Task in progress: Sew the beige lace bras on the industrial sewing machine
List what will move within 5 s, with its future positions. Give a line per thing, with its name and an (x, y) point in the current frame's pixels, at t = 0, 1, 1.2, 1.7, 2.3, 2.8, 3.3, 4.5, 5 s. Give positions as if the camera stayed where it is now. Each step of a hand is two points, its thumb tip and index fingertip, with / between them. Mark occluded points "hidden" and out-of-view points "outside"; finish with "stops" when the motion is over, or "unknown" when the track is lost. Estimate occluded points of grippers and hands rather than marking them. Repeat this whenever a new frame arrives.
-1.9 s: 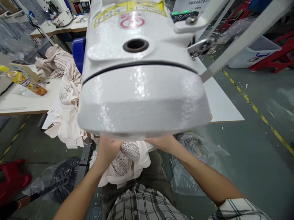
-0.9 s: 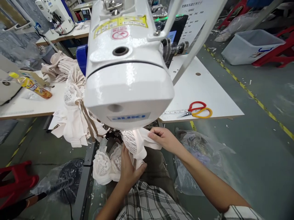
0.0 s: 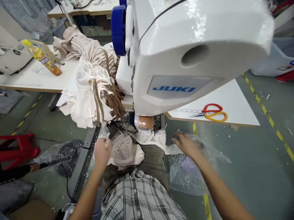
beige lace bra: (153, 138) (179, 145) stops
beige lace bra: (123, 150) (166, 186) (166, 175) (169, 119) (160, 126) (163, 131) (169, 144) (158, 120) (150, 124)
left hand: (113, 143)/(110, 142) (150, 159)/(141, 165) (159, 157)/(147, 164) (137, 117)/(135, 122) (132, 118)/(123, 124) (131, 116)/(129, 119) (181, 186)/(175, 160) unknown

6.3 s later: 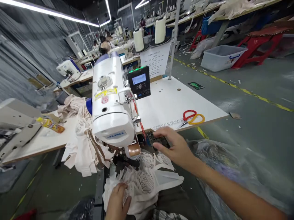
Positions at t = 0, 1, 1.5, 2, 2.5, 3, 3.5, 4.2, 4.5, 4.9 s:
thread snips on a red ribbon: (148, 143) (155, 141) (159, 140) (163, 147) (144, 140) (148, 136) (207, 165) (141, 161) (148, 158) (151, 158)
left hand: (129, 193)/(129, 186) (124, 202)/(127, 200) (120, 105)/(126, 100) (158, 169)/(150, 179) (159, 178)/(171, 166) (132, 160)/(135, 157) (131, 158)/(132, 156) (135, 162)/(136, 161) (129, 152)/(130, 156) (127, 147)/(123, 158)
right hand: (153, 143)/(151, 136) (143, 144)/(141, 149) (163, 136)/(160, 135) (167, 147)/(160, 149) (137, 130)/(137, 135) (152, 134)/(148, 133) (205, 148)/(201, 148) (143, 158)/(142, 170) (149, 154)/(144, 163) (151, 159)/(147, 165)

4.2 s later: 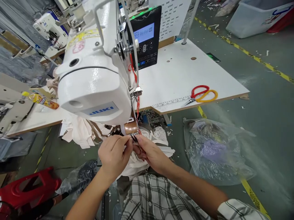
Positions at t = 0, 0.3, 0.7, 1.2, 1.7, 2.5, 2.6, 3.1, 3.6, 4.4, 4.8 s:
thread snips on a red ribbon: (135, 139) (143, 136) (146, 136) (134, 121) (153, 145) (143, 132) (150, 130) (148, 117) stops
left hand: (128, 140)/(130, 139) (122, 130)/(123, 133) (120, 124)/(116, 136) (122, 123)/(121, 132) (134, 144)/(139, 139) (135, 133)/(135, 137) (130, 129)/(131, 136) (125, 124)/(125, 131) (125, 123)/(125, 132) (127, 122)/(124, 126) (126, 126)/(124, 127)
right hand: (137, 136)/(135, 147) (145, 132)/(139, 140) (146, 136)/(141, 141) (128, 120)/(125, 118) (147, 149)/(152, 152) (145, 129)/(142, 137) (151, 127)/(147, 130) (165, 137)/(164, 134) (164, 137)/(163, 135) (142, 123)/(135, 119) (130, 120)/(126, 123)

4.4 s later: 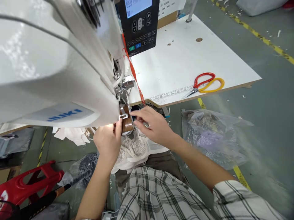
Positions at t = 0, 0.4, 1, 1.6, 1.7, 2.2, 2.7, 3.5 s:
beige lace bra: (135, 150) (135, 150) (135, 150) (135, 150) (135, 150) (135, 152) (137, 144) (134, 163)
left hand: (120, 119)/(117, 124) (119, 124)/(117, 125) (118, 142)/(120, 140) (112, 120)/(114, 119) (113, 121)/(113, 122) (121, 146)/(121, 137) (124, 155)/(124, 152) (128, 164)/(116, 174)
right hand: (136, 121)/(129, 116) (123, 118)/(119, 120) (131, 103)/(128, 100) (124, 113)/(127, 117) (125, 113)/(128, 116) (141, 82)/(141, 78) (135, 25)/(143, 19) (136, 168)/(140, 166)

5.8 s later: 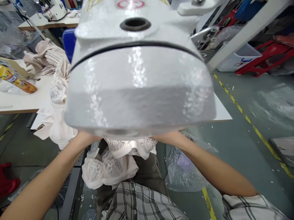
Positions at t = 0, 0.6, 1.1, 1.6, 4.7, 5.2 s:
beige lace bra: (132, 147) (133, 145) (134, 144) (147, 175) (144, 146) (144, 146)
beige lace bra: (109, 169) (109, 169) (109, 169) (109, 169) (113, 168) (124, 175)

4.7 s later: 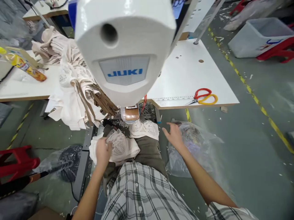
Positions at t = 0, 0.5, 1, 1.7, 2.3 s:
beige lace bra: (117, 147) (126, 151) (143, 158) (137, 126) (136, 125)
right hand: (162, 127)/(164, 124) (103, 155)/(108, 152) (153, 175)/(154, 161) (137, 111)/(145, 118) unknown

